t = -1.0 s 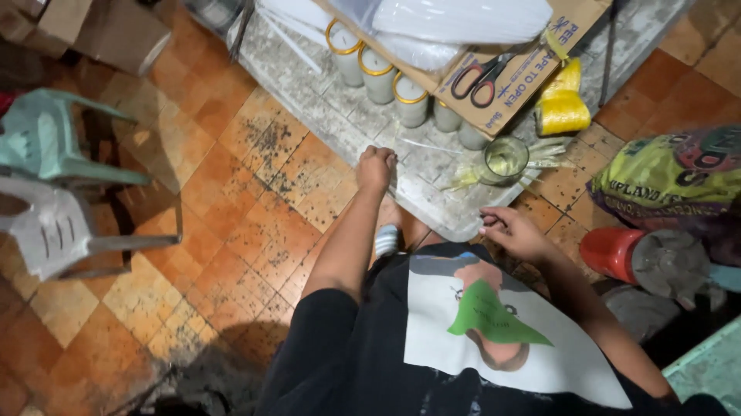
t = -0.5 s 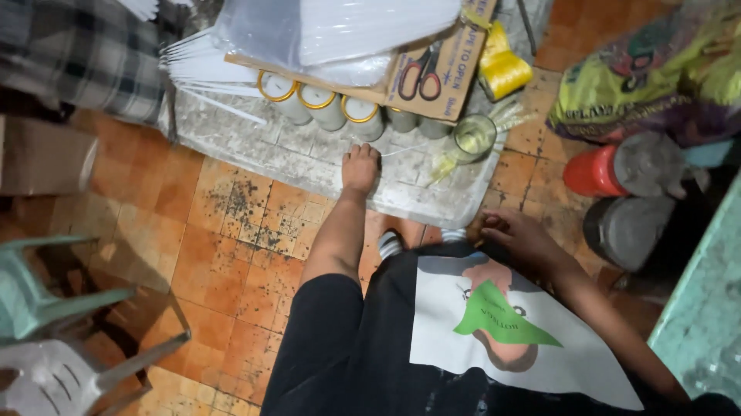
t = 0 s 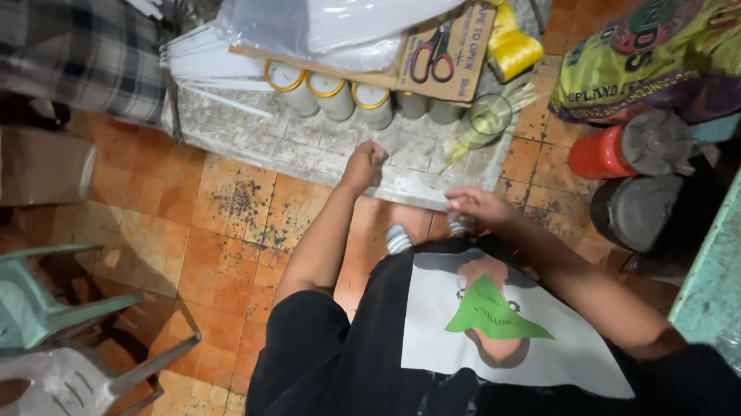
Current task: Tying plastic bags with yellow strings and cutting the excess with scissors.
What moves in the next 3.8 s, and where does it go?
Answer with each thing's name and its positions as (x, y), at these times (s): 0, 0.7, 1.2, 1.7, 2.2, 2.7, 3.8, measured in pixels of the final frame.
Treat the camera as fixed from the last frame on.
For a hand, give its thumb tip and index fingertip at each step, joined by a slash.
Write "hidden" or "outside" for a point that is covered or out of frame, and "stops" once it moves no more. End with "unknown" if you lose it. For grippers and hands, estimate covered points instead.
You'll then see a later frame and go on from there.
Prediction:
thin white stick-like candle: (381, 136) (328, 128) (295, 152) (268, 184) (296, 175) (289, 189) (261, 163)
yellow plastic string: hidden (365, 200) (348, 181) (359, 204) (362, 193) (366, 208) (381, 210)
left hand: (377, 147)/(380, 150) (355, 163)/(358, 164) (334, 168)/(321, 151) (330, 170)/(321, 163) (353, 183)/(347, 181) (343, 194)/(345, 195) (298, 191)/(305, 185)
right hand: (454, 207)/(448, 194) (367, 160)/(371, 156) (375, 155)/(374, 157) (355, 181)/(356, 170) (362, 190)/(355, 172) (362, 198)/(359, 202) (419, 210)/(416, 214)

